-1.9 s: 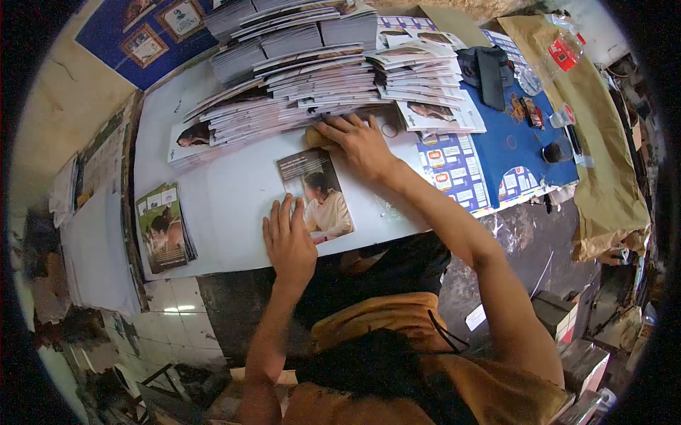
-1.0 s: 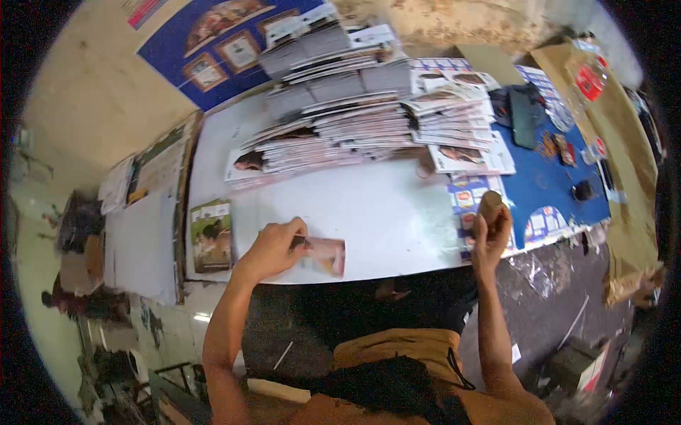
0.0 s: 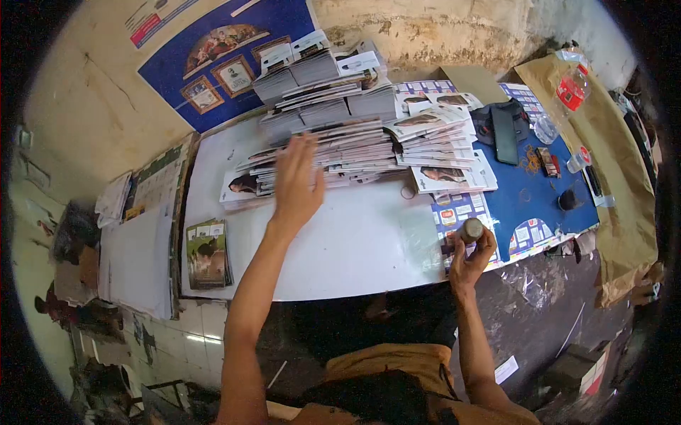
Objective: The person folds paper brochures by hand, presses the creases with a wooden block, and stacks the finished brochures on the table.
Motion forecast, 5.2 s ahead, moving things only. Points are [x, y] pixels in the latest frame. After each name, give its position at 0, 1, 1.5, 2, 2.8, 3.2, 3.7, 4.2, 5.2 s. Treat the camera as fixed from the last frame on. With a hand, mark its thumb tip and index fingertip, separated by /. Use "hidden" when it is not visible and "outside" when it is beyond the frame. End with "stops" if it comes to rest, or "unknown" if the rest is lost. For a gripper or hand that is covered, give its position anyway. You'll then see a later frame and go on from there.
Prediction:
paper brochure: [206, 255] [370, 281] [349, 276] [339, 286] [331, 283] [335, 285] [335, 278] [367, 257] [370, 245]
left hand: [313, 171]/[310, 139] [363, 313]/[364, 277] [316, 284]/[307, 254] [307, 310]/[302, 258] [326, 286]/[336, 256] [334, 283]/[331, 255] [340, 288]/[336, 261] [359, 322]/[361, 261] [363, 270]/[345, 238]
right hand: [456, 240]/[481, 227] [392, 310]/[384, 277] [370, 286]/[364, 265] [372, 302]/[369, 294] [347, 309]/[349, 295] [346, 311]/[345, 296] [356, 283]/[354, 285] [400, 241]/[401, 223] [417, 234]/[401, 229]

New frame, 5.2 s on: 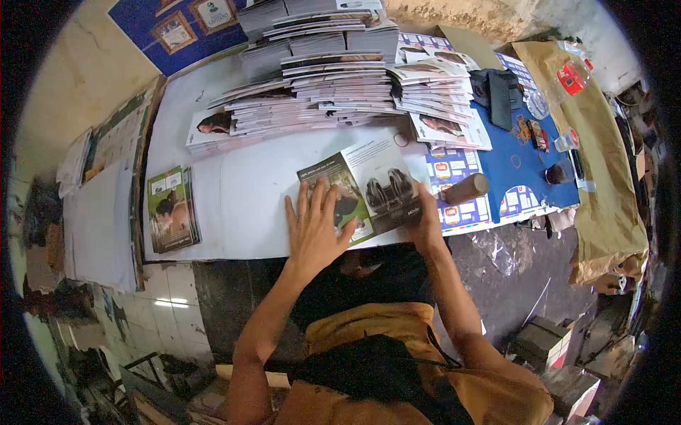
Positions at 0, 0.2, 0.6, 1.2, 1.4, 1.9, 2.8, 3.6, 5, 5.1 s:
wooden block: [465, 190] [465, 190] [465, 190] [465, 190] [465, 190] [465, 190] [465, 190] [465, 190] [392, 236] [403, 200]
paper brochure: [360, 193] [363, 193] [349, 199] [337, 200] stops
left hand: [352, 222]/[334, 185] [366, 211]/[344, 167] [361, 206]/[343, 161] [321, 221]/[306, 196] [320, 221]/[307, 196] [324, 224]/[313, 197] [322, 225]/[312, 200] [323, 227]/[318, 201] [343, 218]/[351, 183] [346, 224]/[360, 187]
right hand: [420, 183]/[396, 177] [398, 208]/[402, 193] [383, 228]/[383, 194] [358, 244]/[342, 220] [349, 248]/[340, 222] [351, 214]/[346, 181] [346, 209]/[339, 184] [371, 209]/[374, 175] [397, 241]/[382, 217] [408, 217]/[409, 188]

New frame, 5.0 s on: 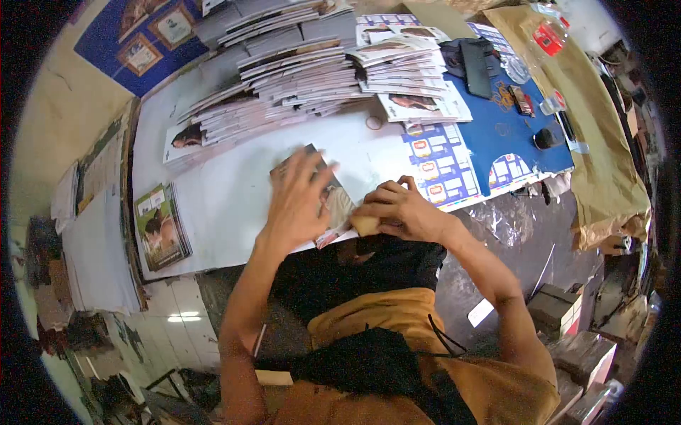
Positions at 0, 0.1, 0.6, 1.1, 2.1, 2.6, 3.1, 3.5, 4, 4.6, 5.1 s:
wooden block: [375, 223] [380, 185] [437, 158] [435, 161] [435, 171] stops
paper brochure: [316, 197] [315, 196] [241, 186] [297, 61] [281, 44] stops
paper brochure: [160, 227] [160, 227] [160, 227] [160, 227] [330, 224] [303, 245] [305, 265] [296, 228] [308, 249] [331, 204] [336, 191]
left hand: [322, 211]/[325, 174] [326, 217]/[335, 177] [213, 203]/[212, 188] [281, 75]/[287, 56] [320, 250]/[328, 237] [220, 252]/[255, 220] [291, 255]/[295, 241] [326, 281]/[244, 224] [290, 261]/[305, 220] [322, 268]/[327, 213] [349, 233]/[334, 185]
right hand: [381, 228]/[361, 205] [388, 201]/[384, 171] [438, 156]/[441, 145] [423, 166]/[439, 148] [384, 234]/[381, 196] [339, 230]/[338, 201] [359, 258]/[344, 231] [333, 276]/[332, 267] [324, 278]/[333, 264] [362, 188]/[357, 172] [380, 167]/[370, 169]

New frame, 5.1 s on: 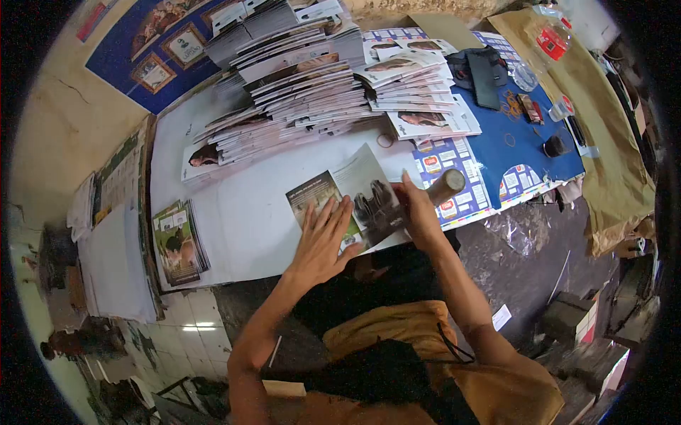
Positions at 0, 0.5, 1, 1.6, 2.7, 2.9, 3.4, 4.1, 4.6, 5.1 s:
wooden block: [445, 188] [445, 188] [445, 188] [445, 188] [321, 171] [333, 195] [437, 183] [450, 171] [459, 179] [465, 182]
paper brochure: [349, 209] [324, 218] [314, 219] [315, 220] [322, 222] [322, 221] [313, 235] [341, 3] [407, 61] [399, 66]
left hand: [362, 249]/[347, 203] [322, 241]/[298, 210] [308, 242]/[296, 221] [309, 243]/[299, 221] [309, 245]/[302, 222] [309, 245]/[302, 223] [304, 245]/[310, 210] [309, 31]/[317, 14] [397, 99]/[401, 74] [205, 240]/[177, 235]
right hand: [391, 185]/[382, 187] [339, 236]/[341, 195] [326, 238]/[324, 201] [324, 239]/[324, 203] [326, 184]/[309, 163] [343, 202]/[320, 189] [429, 193]/[440, 170] [449, 174]/[456, 159] [451, 181]/[471, 166] [450, 181]/[489, 165]

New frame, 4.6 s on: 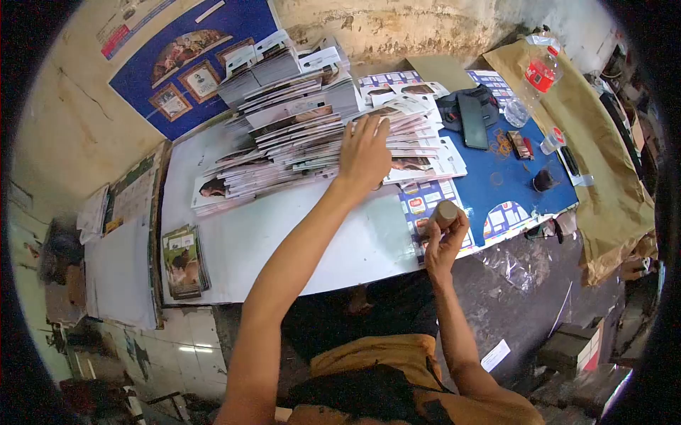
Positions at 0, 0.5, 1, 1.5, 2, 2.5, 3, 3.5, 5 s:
paper brochure: [183, 262] [181, 262] [302, 258] [300, 289] [296, 294] [286, 296] [304, 294] [305, 291] [322, 251]
left hand: [380, 147]/[384, 124] [208, 262]/[184, 254] [280, 268]/[287, 262] [252, 273]/[294, 260] [285, 295]/[285, 252] [309, 304]/[269, 263] [311, 309]/[296, 258] [317, 306]/[296, 255] [307, 266]/[298, 245]
right hand: [431, 221]/[451, 207] [430, 221]/[468, 205] [381, 273]/[381, 242] [338, 303]/[323, 295] [318, 324]/[307, 298] [320, 322]/[315, 313] [319, 329]/[316, 315] [324, 321]/[328, 318] [330, 265]/[328, 232]

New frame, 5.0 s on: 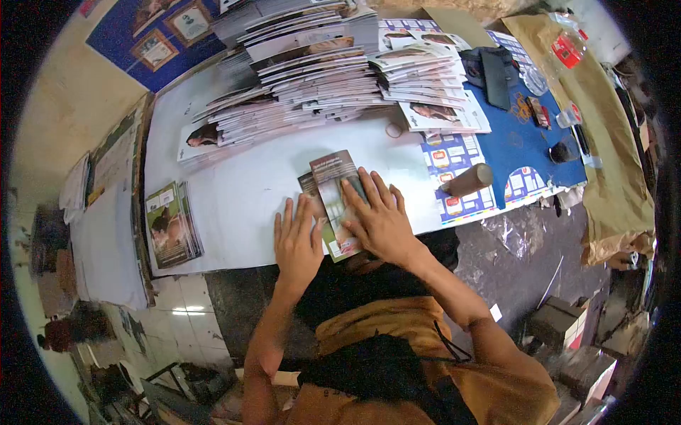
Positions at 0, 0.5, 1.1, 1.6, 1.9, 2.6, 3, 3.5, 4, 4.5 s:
wooden block: [468, 181] [468, 181] [468, 181] [387, 206] [339, 146] [443, 180] [468, 175] [499, 168] stops
paper brochure: [336, 205] [333, 208] [337, 208] [337, 207] [341, 210] [330, 217] [254, 185] [232, 176] stops
paper brochure: [170, 225] [170, 225] [170, 225] [170, 225] [170, 225] [170, 225] [170, 225] [167, 226] [200, 222] [348, 234]
left hand: [318, 223]/[308, 199] [318, 226]/[306, 200] [321, 230]/[312, 203] [322, 230]/[313, 203] [322, 230]/[312, 203] [331, 237]/[344, 198] [226, 201]/[231, 188] [195, 227]/[181, 216] [207, 245]/[204, 236] [310, 236]/[311, 229]

